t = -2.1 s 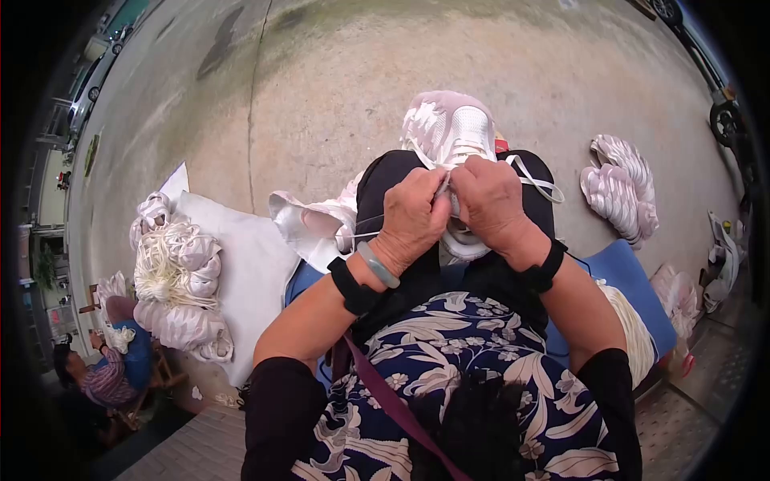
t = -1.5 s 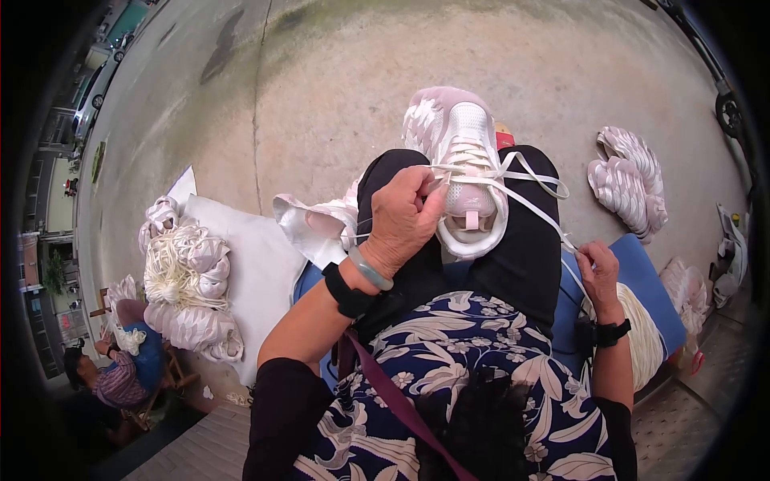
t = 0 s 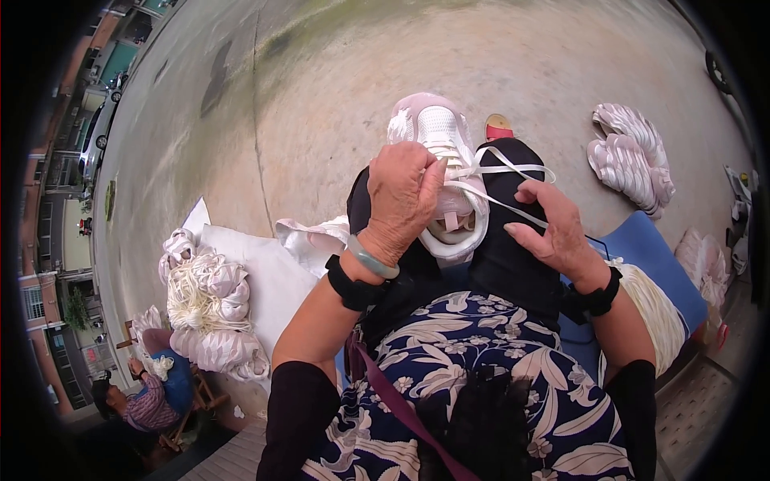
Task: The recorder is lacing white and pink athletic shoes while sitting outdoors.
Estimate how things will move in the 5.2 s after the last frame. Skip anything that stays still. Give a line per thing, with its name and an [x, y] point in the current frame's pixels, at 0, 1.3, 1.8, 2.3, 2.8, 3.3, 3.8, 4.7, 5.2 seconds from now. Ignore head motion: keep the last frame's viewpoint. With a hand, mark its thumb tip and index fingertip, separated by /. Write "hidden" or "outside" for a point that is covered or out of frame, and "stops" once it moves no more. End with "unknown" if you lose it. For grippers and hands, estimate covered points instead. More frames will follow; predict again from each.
white flat shoelace: [481, 183] [443, 192] [435, 191] [441, 187] [441, 186] [443, 186] [446, 181] [454, 185] [458, 177]
left hand: [441, 162]/[431, 163] [348, 238]/[347, 242] [349, 221]/[345, 217] [408, 182]/[406, 187] [389, 164]/[391, 160] [384, 178]/[390, 171] [410, 206]/[400, 176] [392, 206]/[389, 201] [463, 210]/[466, 197]
right hand: [514, 227]/[523, 188] [479, 204]/[481, 166] [485, 183]/[490, 171] [483, 159]/[476, 160] [468, 180]/[471, 177] [494, 188]/[487, 167] [518, 189]/[529, 189] [581, 212]/[586, 213] [488, 194]/[482, 200]

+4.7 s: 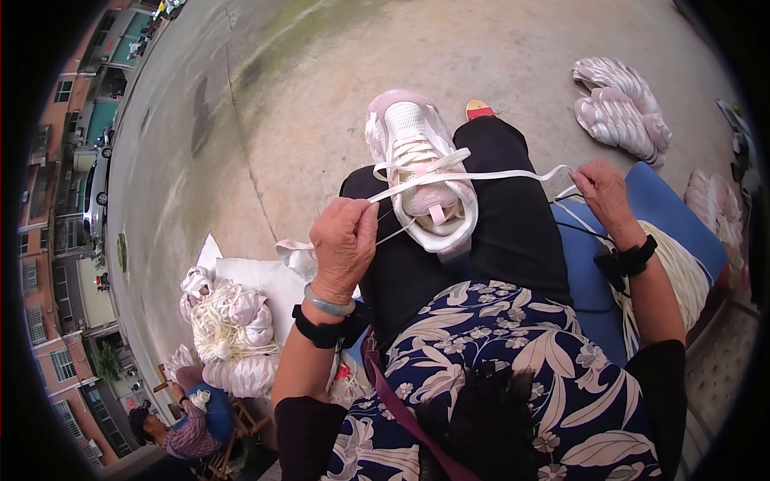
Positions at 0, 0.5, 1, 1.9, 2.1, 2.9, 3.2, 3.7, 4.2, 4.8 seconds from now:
white and pink shoe upper: [420, 172] [416, 159] [414, 156] [414, 158] [414, 158] [424, 172] [411, 159] [417, 159] [418, 175] [425, 176]
white flat shoelace: [433, 176] [434, 167] [437, 161] [438, 163] [435, 166] [431, 189] [424, 162] [430, 164] [437, 173] [433, 182]
left hand: [374, 210]/[370, 205] [445, 199]/[447, 186] [442, 192]/[444, 188] [447, 186]/[456, 187] [447, 190]/[455, 196] [440, 213]/[445, 218] [452, 176]/[454, 180] [457, 180]/[460, 177] [423, 214]/[418, 221] [378, 270]/[371, 270]
right hand: [573, 175]/[579, 176] [466, 178]/[462, 185] [458, 165]/[452, 166] [459, 179]/[457, 179] [459, 175]/[459, 179] [484, 190]/[473, 195] [468, 169]/[461, 168] [468, 187]/[467, 181] [513, 139]/[504, 141] [456, 188]/[462, 163]

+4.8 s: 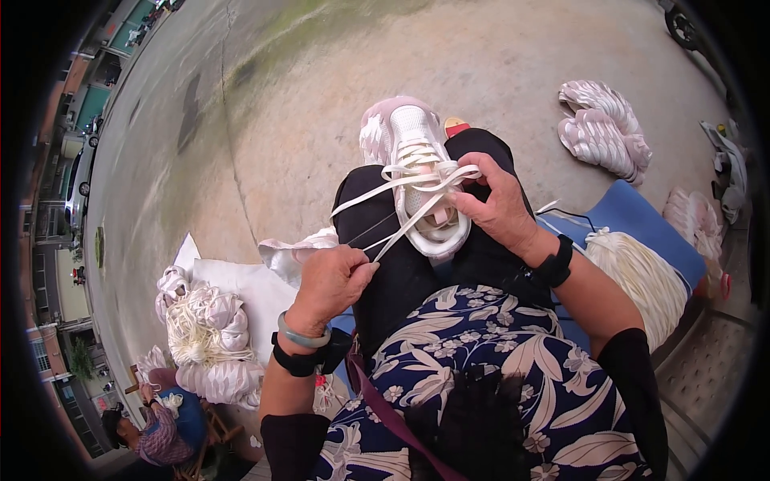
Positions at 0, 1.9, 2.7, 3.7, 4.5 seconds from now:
white and pink shoe upper: [289, 256] [289, 256] [289, 256] [289, 256] [316, 263]
white flat shoelace: [431, 184] [371, 189] [375, 183] [395, 184] [382, 187]
left hand: [370, 268]/[364, 267] [329, 189]/[339, 198] [398, 182]/[402, 196] [387, 178]/[389, 184] [295, 269]/[284, 276]
right hand: [453, 191]/[459, 168] [432, 213]/[423, 210] [423, 203]/[418, 207] [453, 213]/[456, 221] [506, 192]/[502, 192]

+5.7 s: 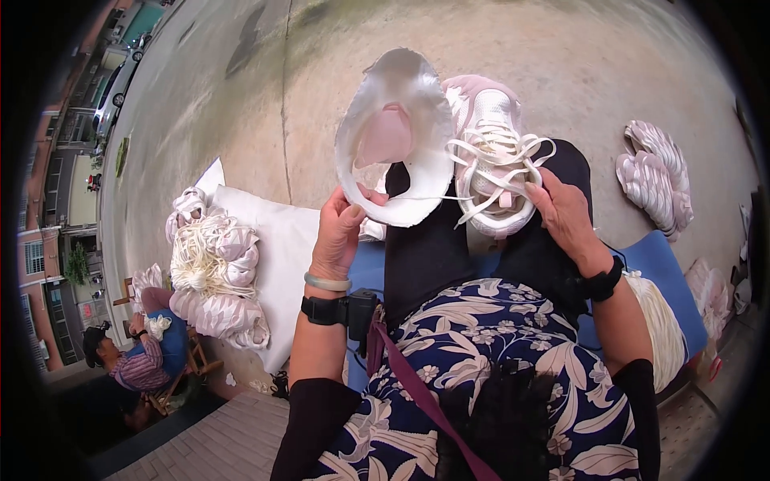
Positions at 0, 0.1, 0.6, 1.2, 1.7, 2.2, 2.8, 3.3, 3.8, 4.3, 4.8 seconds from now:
white and pink shoe upper: [494, 162] [494, 158] [500, 185] [506, 226] [490, 232] [492, 239] hidden hidden hidden hidden hidden
white and pink shoe upper: [395, 138] [400, 137] [486, 159] [498, 154] [500, 157] stops
left hand: [361, 202]/[369, 182] [366, 210]/[369, 178] [510, 242]/[514, 219] [508, 241]/[513, 227] [469, 183]/[459, 186] [478, 192]/[471, 189] [514, 224]/[515, 196] [503, 233]/[523, 188] [499, 233]/[525, 194] [491, 235]/[524, 194] [487, 236]/[522, 196]
right hand: [528, 186]/[534, 180] [528, 181]/[532, 180] [544, 174]/[537, 169] [532, 203]/[539, 179] [545, 193]/[544, 186] [538, 202]/[542, 196] [539, 204]/[538, 194] [524, 216]/[526, 196] [637, 275]/[636, 273] [620, 296]/[620, 294] [601, 303]/[602, 299]

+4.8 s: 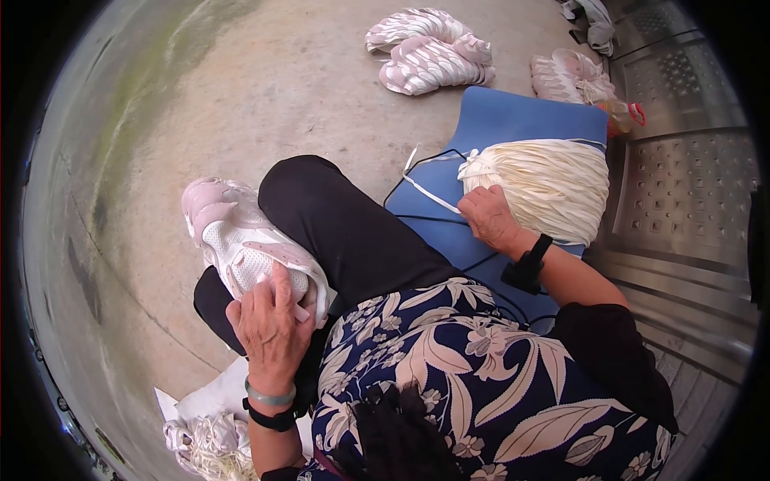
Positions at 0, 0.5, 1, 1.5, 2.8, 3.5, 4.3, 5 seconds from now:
white flat shoelace: [443, 202] [423, 210] [232, 312] [203, 259] [222, 240] [159, 235] [245, 148] [206, 254]
left hand: [301, 306]/[278, 263] [326, 310]/[281, 238] [272, 311]/[290, 304] [209, 340]/[217, 339] [226, 290]/[232, 300] [253, 274]/[251, 274] [247, 275]/[248, 283] [270, 251]/[271, 257]
right hand: [467, 213]/[463, 210] [360, 271]/[352, 260] [266, 252]/[267, 230] [313, 44]/[316, 40] [294, 86]/[296, 107] [89, 75]/[92, 132] outside [241, 251]/[246, 244]

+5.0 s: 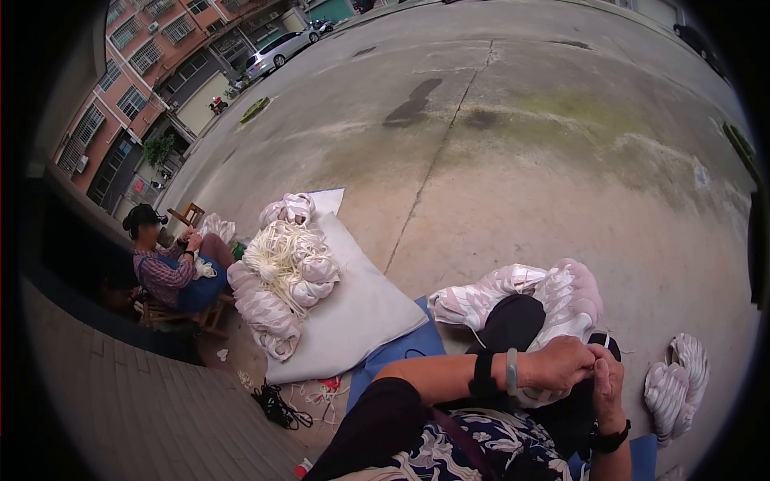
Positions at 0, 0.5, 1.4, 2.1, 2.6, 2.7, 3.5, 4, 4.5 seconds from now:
white and pink shoe upper: [565, 325] [565, 325] [565, 325] [565, 329] [561, 339] [561, 339] [560, 340] [564, 329] [564, 339]
white flat shoelace: [600, 344] [586, 372] [605, 371] [601, 381] [612, 380] [607, 384] stops
left hand: [589, 375]/[581, 373] [555, 371]/[549, 369] [571, 388]/[565, 381] [548, 377]/[562, 336] [529, 386]/[540, 337] [528, 384]/[542, 333] [528, 371]/[553, 332] [540, 368]/[550, 324] [521, 362]/[549, 336]
right hand: [596, 361]/[587, 353] [603, 372]/[603, 380] [573, 386]/[573, 379] [563, 399]/[559, 395] [584, 380]/[583, 380] [571, 389]/[574, 386] [557, 408]/[555, 403] [566, 393]/[565, 389] [560, 408]/[559, 402]

